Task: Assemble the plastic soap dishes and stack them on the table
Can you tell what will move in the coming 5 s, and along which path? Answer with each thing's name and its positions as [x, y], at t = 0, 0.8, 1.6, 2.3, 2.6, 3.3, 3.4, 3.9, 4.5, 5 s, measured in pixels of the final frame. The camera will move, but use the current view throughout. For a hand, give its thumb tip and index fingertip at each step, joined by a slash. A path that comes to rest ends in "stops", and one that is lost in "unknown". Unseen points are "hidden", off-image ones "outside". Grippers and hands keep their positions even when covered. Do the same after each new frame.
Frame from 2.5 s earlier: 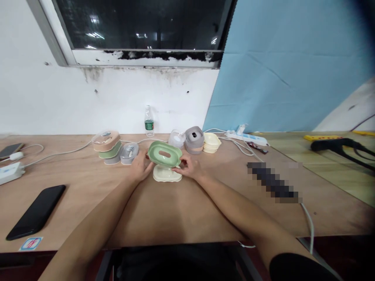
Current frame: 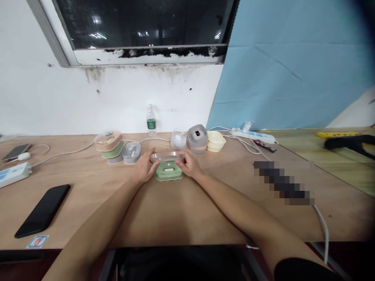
green soap dish tray: [169, 171] [171, 172] [171, 170] [143, 146] [133, 147] [130, 149] stops
clear soap dish lid: [167, 157] [171, 167] [171, 166] [144, 142] [133, 143] stops
cream soap dish base: [216, 139] [216, 139] [216, 139] [216, 139] [216, 139] [216, 139] [216, 138] [215, 137] [177, 141] [168, 161]
left hand: [158, 162]/[154, 148] [162, 162]/[159, 161] [167, 179]/[166, 159] [147, 156]/[136, 141] [139, 152]/[129, 143] [157, 162]/[157, 157] [159, 162]/[158, 158] [158, 163]/[158, 160] [157, 162]/[152, 146] [161, 165]/[160, 157]
right hand: [177, 161]/[178, 156] [176, 158]/[183, 165] [176, 156]/[180, 160] [176, 157]/[179, 160] [176, 157]/[179, 161] [214, 140]/[216, 137] [217, 141]/[221, 138] [213, 144]/[212, 142] [189, 153]/[188, 150] [179, 154]/[179, 156]

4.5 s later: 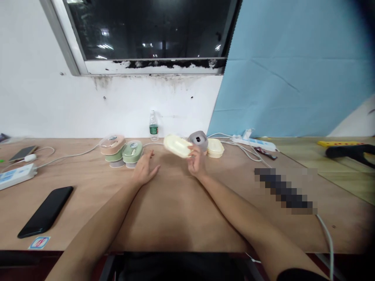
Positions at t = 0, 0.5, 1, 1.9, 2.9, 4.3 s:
cream soap dish base: [178, 146] [169, 166] [171, 171] [171, 172] [171, 178] [171, 178]
gray soap dish tray: [198, 140] [198, 140] [198, 140] [199, 137] [164, 157] [171, 170]
left hand: [158, 166]/[154, 150] [162, 169]/[161, 162] [166, 178]/[165, 178] [164, 173]/[163, 174] [157, 163]/[148, 148] [160, 165]/[160, 167]
right hand: [189, 158]/[188, 155] [180, 159]/[179, 161] [188, 154]/[190, 145] [197, 149]/[197, 148] [175, 169]/[177, 164] [178, 162]/[179, 152]

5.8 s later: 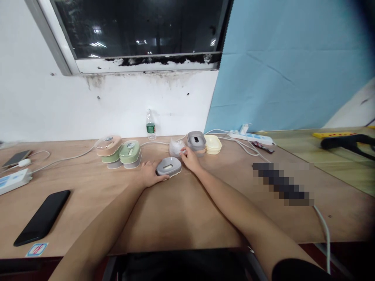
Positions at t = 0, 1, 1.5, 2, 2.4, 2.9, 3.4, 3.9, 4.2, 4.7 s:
gray soap dish tray: [169, 167] [168, 170] [170, 171] [169, 170] [165, 163] [130, 145] [128, 147] stops
clear soap dish lid: [176, 148] [168, 159] [170, 166] [169, 164] [166, 161] [130, 140] [128, 143] stops
left hand: [169, 177]/[163, 160] [156, 162]/[154, 152] [160, 166]/[159, 163] [166, 179]/[164, 160] [160, 175]/[159, 156] [135, 154]/[119, 143] [133, 152]/[116, 145] [133, 152]/[115, 144] [152, 163]/[148, 152] [163, 174]/[163, 170]
right hand: [181, 153]/[180, 151] [179, 158]/[182, 162] [176, 161]/[185, 168] [176, 158]/[183, 166] [179, 156]/[182, 165] [176, 159]/[181, 165] [175, 160]/[180, 165] [178, 158]/[182, 164] [215, 144]/[214, 144] [208, 147]/[215, 143]

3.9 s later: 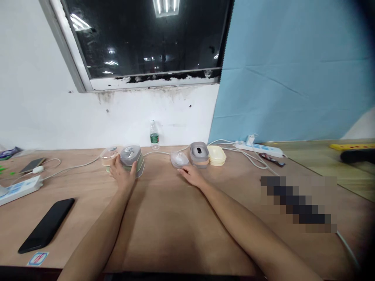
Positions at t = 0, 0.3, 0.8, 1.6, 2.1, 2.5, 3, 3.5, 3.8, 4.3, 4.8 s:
cream soap dish base: [217, 154] [217, 154] [216, 153] [175, 157] [163, 200] [171, 195] [169, 191] [167, 189] [169, 188] [170, 187] [165, 192]
gray soap dish tray: [199, 151] [199, 151] [199, 151] [199, 151] [199, 151] [199, 151] [199, 151] [199, 151] [199, 151] [201, 147] [174, 159]
left hand: [135, 162]/[119, 154] [153, 174]/[150, 163] [164, 185]/[165, 181] [162, 182]/[157, 165] [165, 182]/[167, 175] [163, 182]/[167, 177] [158, 183]/[160, 175] [156, 183]/[159, 175] [161, 182]/[161, 175] [163, 185]/[164, 176] [162, 179]/[154, 162]
right hand: [180, 169]/[185, 175] [218, 156]/[217, 156] [212, 159]/[219, 155] [183, 170]/[182, 161] [168, 195]/[167, 189] [174, 179]/[173, 178] [188, 166]/[187, 161] [194, 162]/[197, 154] [199, 160]/[201, 155] [201, 157]/[203, 156] [180, 175]/[186, 168]

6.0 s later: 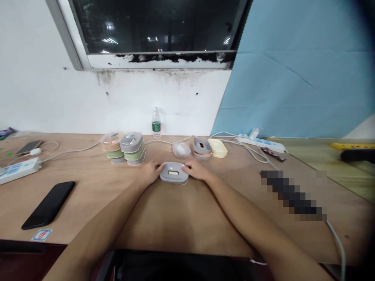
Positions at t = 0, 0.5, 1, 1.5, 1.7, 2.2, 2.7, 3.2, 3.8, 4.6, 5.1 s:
gray soap dish tray: [174, 173] [173, 171] [173, 171] [173, 171] [173, 171] [173, 171] [173, 172] [172, 166] [153, 157] stops
clear soap dish lid: [181, 149] [181, 149] [182, 150] [171, 157] [172, 163] [173, 166] [173, 166] [172, 162] [153, 153] stops
cream soap dish base: [218, 148] [218, 148] [218, 148] [218, 148] [218, 148] [218, 148] [218, 148] [218, 148] [216, 143] [217, 142] [171, 164]
left hand: [164, 164]/[163, 167] [163, 164]/[161, 164] [164, 165]/[163, 162] [161, 162]/[159, 152] [160, 160]/[159, 155] [162, 160]/[161, 162] [163, 162]/[162, 161] [168, 174]/[171, 163] [157, 163]/[155, 153] [157, 164]/[155, 153] [164, 165]/[158, 148]
right hand: [181, 167]/[190, 171] [182, 160]/[186, 158] [187, 157]/[188, 155] [184, 162]/[183, 157] [184, 162]/[187, 167] [181, 162]/[190, 170] [180, 163]/[189, 170] [198, 152]/[199, 156] [214, 150]/[215, 148] [222, 148]/[222, 148] [187, 171]/[185, 167]

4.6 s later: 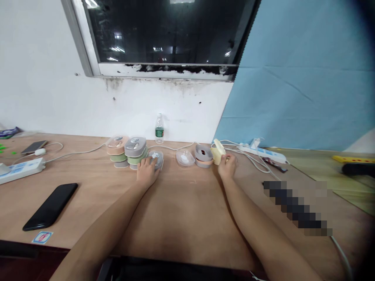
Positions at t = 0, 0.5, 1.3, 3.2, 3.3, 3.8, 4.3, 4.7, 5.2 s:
cream soap dish base: [219, 150] [174, 169] [180, 185] [182, 193] [182, 193] [180, 190] stops
gray soap dish tray: [203, 152] [203, 152] [203, 153] [182, 183] [181, 182] [180, 180] stops
left hand: [159, 169]/[158, 158] [166, 171]/[161, 154] [171, 179]/[170, 176] [172, 179]/[165, 186] [171, 178]/[166, 185] [170, 177]/[163, 184] [168, 174]/[161, 182] [167, 173]/[160, 179] [167, 173]/[163, 166]
right hand: [224, 155]/[224, 155] [190, 177]/[188, 173] [202, 162]/[204, 158] [189, 173]/[196, 179] [189, 174]/[196, 179] [187, 170]/[191, 172] [190, 166]/[191, 164] [189, 167]/[195, 164] [192, 166]/[196, 161]

